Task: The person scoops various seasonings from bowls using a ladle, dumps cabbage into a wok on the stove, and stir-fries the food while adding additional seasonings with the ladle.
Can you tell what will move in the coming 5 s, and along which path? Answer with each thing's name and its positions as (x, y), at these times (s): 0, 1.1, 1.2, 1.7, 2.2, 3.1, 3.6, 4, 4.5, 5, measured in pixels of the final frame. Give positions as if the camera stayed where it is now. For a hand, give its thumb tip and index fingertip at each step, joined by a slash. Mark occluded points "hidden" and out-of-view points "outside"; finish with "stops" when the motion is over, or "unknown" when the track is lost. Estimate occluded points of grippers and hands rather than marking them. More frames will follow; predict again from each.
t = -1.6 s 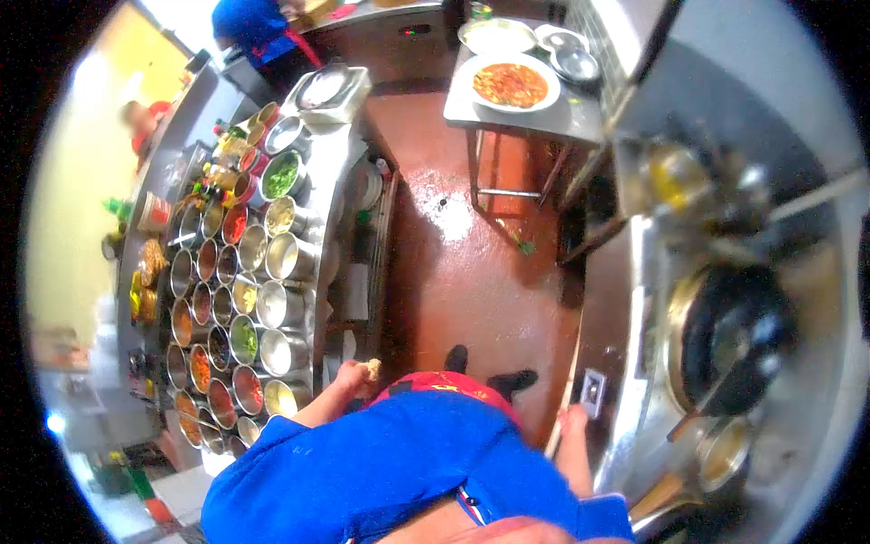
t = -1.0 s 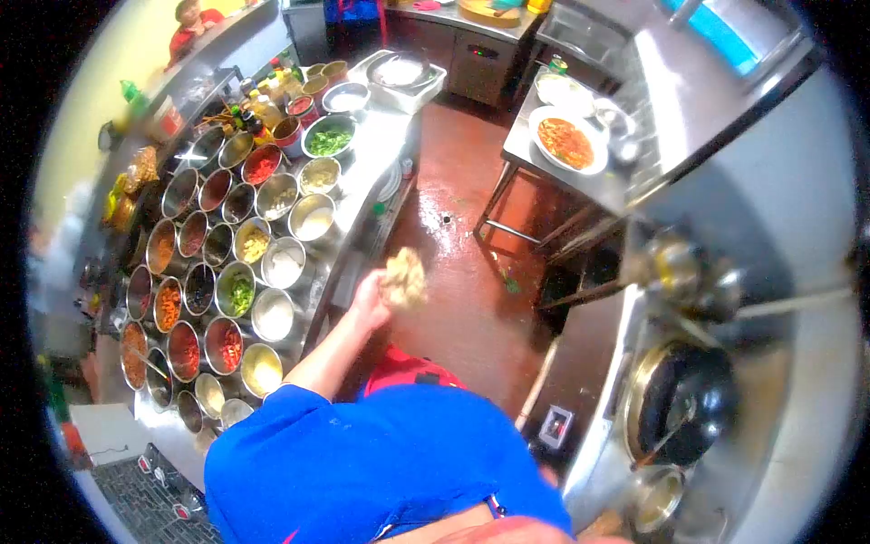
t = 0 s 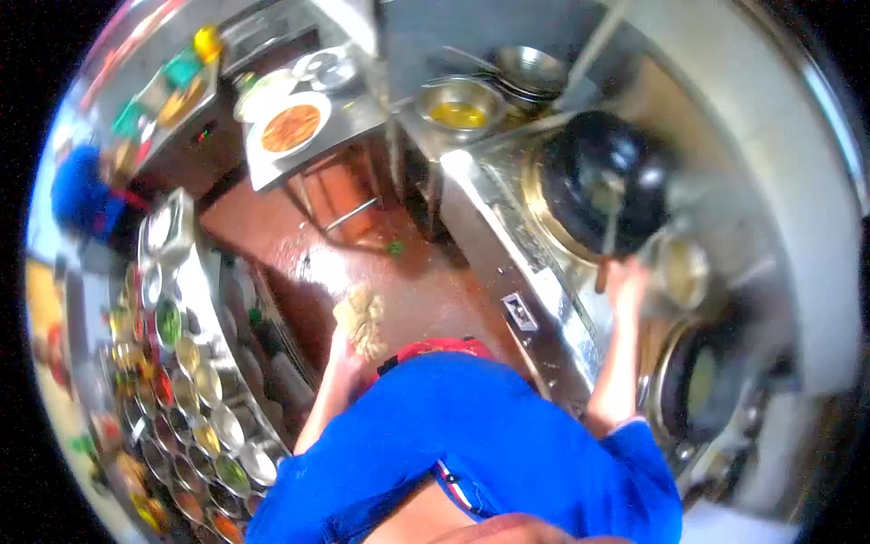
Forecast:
beige cloth rag: (360, 320) (436, 233) (426, 229) (391, 221) (402, 227) stops
long steel ladle: (612, 228) (612, 270) (615, 267) (612, 260) (606, 265) (607, 267) (607, 266) (608, 264) (608, 262) (605, 269)
left hand: (351, 301)/(370, 299) (430, 225)/(437, 221) (422, 220)/(430, 216) (384, 212)/(388, 208) (396, 219)/(403, 214) (405, 227)/(413, 221) (404, 227)/(411, 221) (403, 218)/(403, 224) (406, 211)/(417, 212) (406, 213)/(415, 214)
right hand: (613, 268)/(630, 261) (572, 328)/(585, 326) (572, 331)/(585, 329) (566, 297)/(579, 292) (562, 285)/(574, 278) (563, 285)/(574, 277) (566, 286)/(576, 278) (569, 307)/(580, 297) (564, 327)/(574, 324) (561, 326)/(573, 320)

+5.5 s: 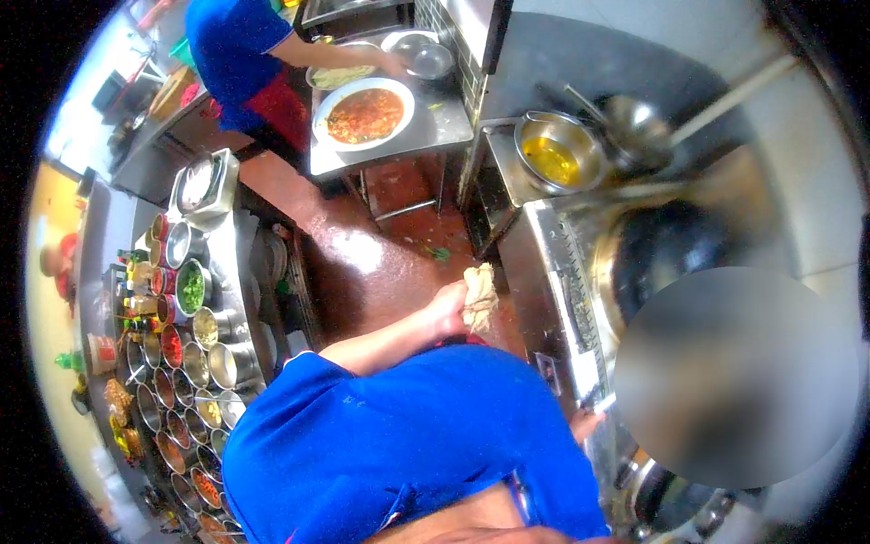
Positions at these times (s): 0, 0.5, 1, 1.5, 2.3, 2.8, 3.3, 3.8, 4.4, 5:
beige cloth rag: (478, 296) (476, 294) (486, 298) (595, 293) (632, 297) (614, 297) (556, 327) (429, 321) (296, 244) (291, 242)
long steel ladle: (644, 369) (644, 368) (645, 369) (646, 368) (670, 364) (652, 353) (596, 371) (521, 303) (326, 134) (317, 120)
large black wok: (669, 252) (669, 252) (669, 252) (669, 252) (687, 280) (674, 279) (632, 302) (620, 290) stops
left hand: (475, 280)/(491, 282) (473, 280)/(482, 287) (488, 280)/(500, 287) (600, 271)/(602, 284) (641, 291)/(641, 290) (621, 296)/(623, 291) (562, 329)/(568, 323) (444, 314)/(442, 320) (297, 233)/(302, 234) (293, 233)/(299, 232)
right hand: (585, 410)/(596, 409) (584, 408)/(594, 407) (585, 412)/(597, 411) (589, 416)/(599, 416) (612, 410)/(627, 405) (604, 398)/(627, 390) (591, 420)/(587, 419) (518, 396)/(532, 370) (326, 170)/(344, 158) (306, 156)/(335, 141)

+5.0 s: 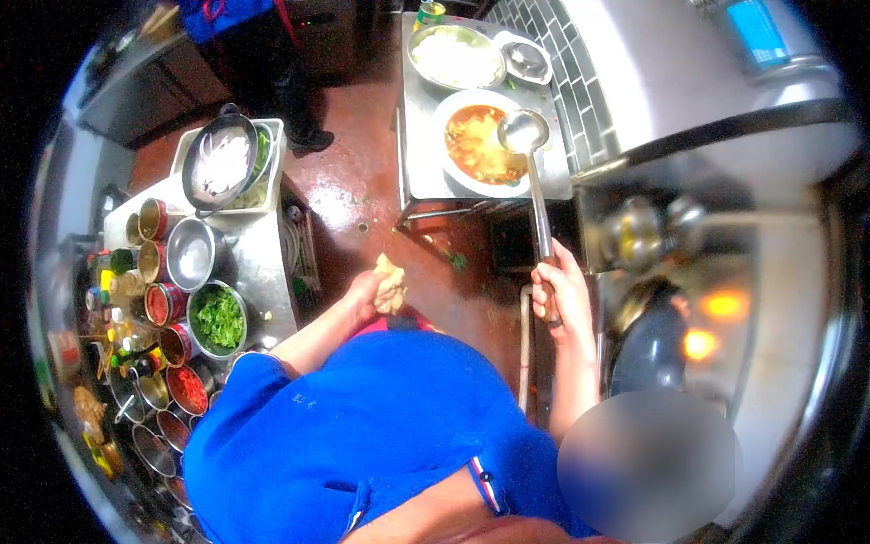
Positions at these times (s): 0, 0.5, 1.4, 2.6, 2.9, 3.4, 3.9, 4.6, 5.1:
beige cloth rag: (389, 286) (389, 288) (420, 321) (413, 317) (396, 304) (387, 299) (423, 316) (450, 387) (386, 446)
long steel ladle: (538, 204) (529, 190) (643, 386) (614, 323) (541, 240) (526, 211) (638, 350) (621, 415) (359, 446)
left hand: (392, 274)/(400, 275) (393, 278)/(400, 278) (423, 310)/(431, 316) (417, 306)/(423, 305) (399, 294)/(406, 293) (390, 289)/(398, 288) (432, 304)/(436, 308) (456, 381)/(446, 368) (383, 442)/(385, 430)
right hand: (541, 266)/(551, 239) (521, 264)/(541, 232) (602, 416)/(622, 409) (620, 387)/(620, 362) (545, 301)/(548, 272) (509, 292)/(533, 259) (595, 407)/(615, 386) (612, 484)/(623, 460) (452, 497)/(432, 457)

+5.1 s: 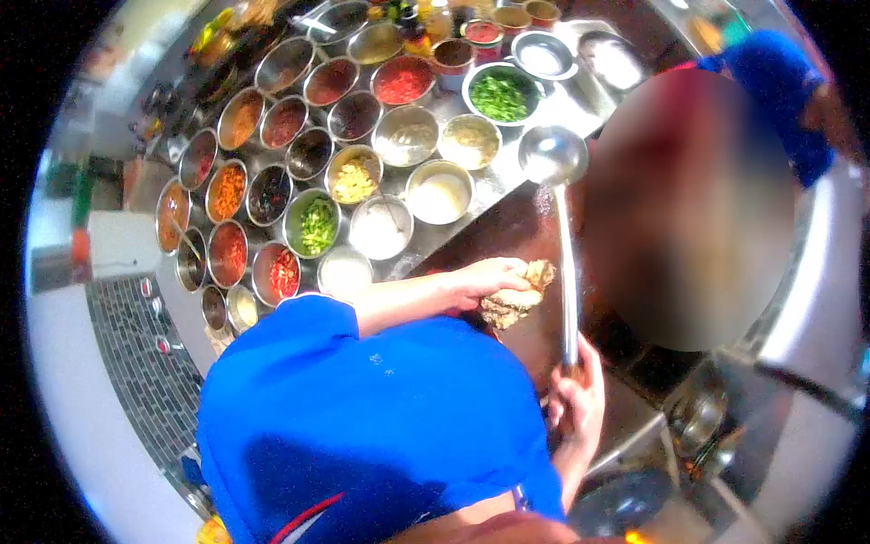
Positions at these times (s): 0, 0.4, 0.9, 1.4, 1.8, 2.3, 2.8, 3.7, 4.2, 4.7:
beige cloth rag: (518, 295) (473, 163) (297, 224) (304, 250) (297, 266) (327, 294) (325, 295) (318, 301) (344, 262) (330, 252)
long steel ladle: (565, 252) (418, 124) (257, 196) (265, 212) (269, 218) (305, 231) (306, 238) (300, 241) (328, 203) (312, 198)
handful of garlic pieces: hidden hidden hidden hidden (406, 161) (389, 143) (300, 182) (297, 188) (329, 146) (304, 144)
left hand: (530, 288)/(536, 285) (465, 174)/(471, 168) (294, 228)/(291, 216) (296, 253)/(305, 239) (294, 267)/(304, 254) (316, 306)/(327, 298) (318, 309)/(319, 306) (309, 312)/(315, 308) (334, 275)/(340, 270) (324, 262)/(328, 262)
right hand: (562, 380)/(577, 334) (455, 239)/(464, 193) (406, 138)/(405, 126) (404, 160)/(394, 153) (390, 152)/(393, 160) (383, 128)/(380, 135) (318, 131)/(326, 132) (351, 171)/(345, 169) (361, 86)/(360, 83) (400, 93)/(394, 90)

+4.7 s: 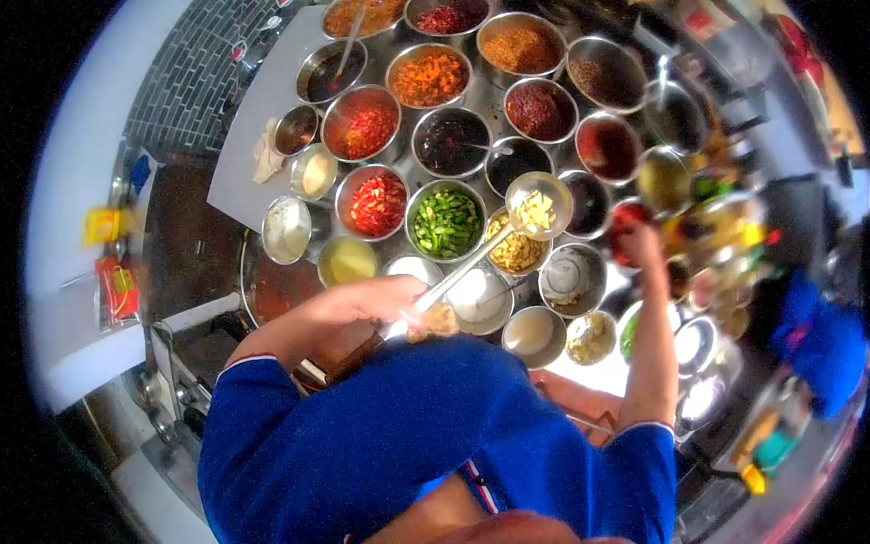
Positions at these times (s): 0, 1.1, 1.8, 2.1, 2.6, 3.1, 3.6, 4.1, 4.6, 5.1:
beige cloth rag: (435, 321) (380, 158) (338, 196) (324, 258) (350, 248) (405, 260) (391, 296) (352, 293) (393, 358) (495, 472)
long steel ladle: (478, 257) (368, 115) (429, 36) (418, 36) (461, 72) (488, 199) (466, 206) (448, 208) (494, 362) outside
handful of garlic pieces: (537, 211) (381, 41) (404, 8) (386, 11) (414, 8) (449, 130) (431, 142) (413, 141) (525, 257) hidden
handful of chopped red chilies: (625, 242) (369, 33) (387, 5) (366, 10) (399, 6) (441, 139) (428, 148) (420, 147) (516, 218) outside
left hand: (422, 325)/(423, 320) (370, 161)/(377, 162) (332, 176)/(351, 175) (323, 239)/(338, 230) (349, 210)/(371, 223) (408, 224)/(420, 230) (396, 262)/(410, 270) (367, 262)/(374, 271) (416, 349)/(424, 350) (511, 478)/(510, 479)
right hand: (620, 239)/(621, 227) (418, 221)/(420, 225) (436, 73)/(441, 76) (429, 60)/(433, 65) (500, 156)/(496, 140) (532, 320)/(542, 278) (497, 324)/(510, 278) (470, 321)/(488, 296) (452, 469)/(472, 430) outside

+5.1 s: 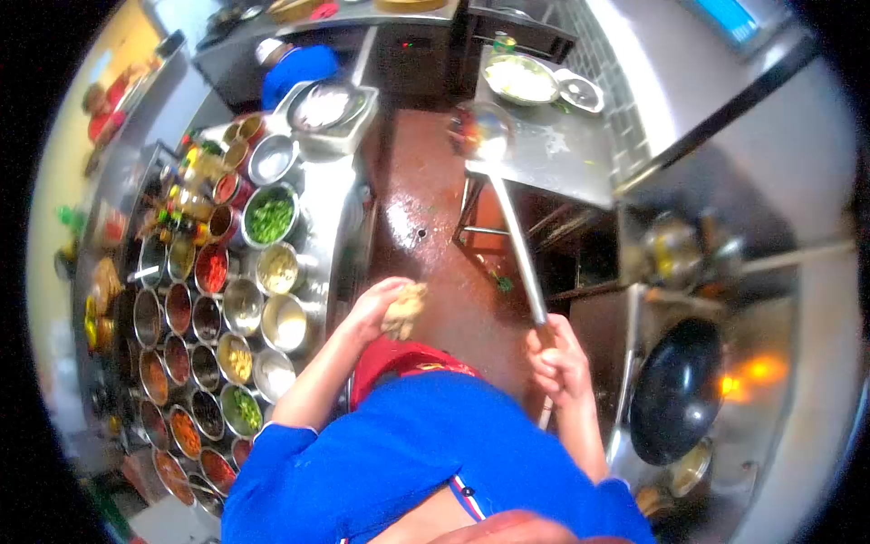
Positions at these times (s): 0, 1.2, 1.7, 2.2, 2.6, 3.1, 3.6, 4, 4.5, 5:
beige cloth rag: (404, 310) (484, 156) (597, 267) (652, 283) (690, 295) (526, 153) (577, 298) (615, 396) (665, 401) (682, 382)
long steel ladle: (513, 224) (661, 401) (664, 418) (629, 460) (626, 455) (650, 435) (672, 431) (668, 455) (710, 443) (735, 419)
large black wok: (677, 390) (677, 390) (677, 390) (677, 390) (677, 390) (677, 390) (677, 390) (677, 390) (700, 389) (712, 377)
wide steel mixing bowl: (519, 79) (521, 123) (651, 260) (724, 358) (736, 288) (543, 123) (537, 91) stops
chopped cabbage: (519, 80) (523, 124) (647, 258) (710, 361) (668, 393) (668, 393) (668, 393) (677, 396) (692, 390) (728, 377)
handful of chopped red chilies: (466, 133) (681, 354) (688, 356) (688, 356) hidden hidden hidden hidden hidden hidden
left hand: (404, 289)/(415, 285) (498, 136)/(499, 146) (617, 255)/(617, 261) (713, 333)/(725, 319) (710, 278)/(715, 264) (525, 130)/(538, 147) (590, 283)/(590, 298) (619, 378)/(626, 388) (679, 392)/(678, 390) (689, 380)/(687, 377)
right hand: (548, 355)/(545, 317) (616, 439)/(628, 438) (625, 425)/(634, 429) (564, 468)/(582, 474) (564, 456)/(584, 466) (616, 461)/(640, 449) (616, 478)/(652, 463) (608, 494)/(641, 485) (661, 517)/(686, 495) (711, 484)/(727, 461)

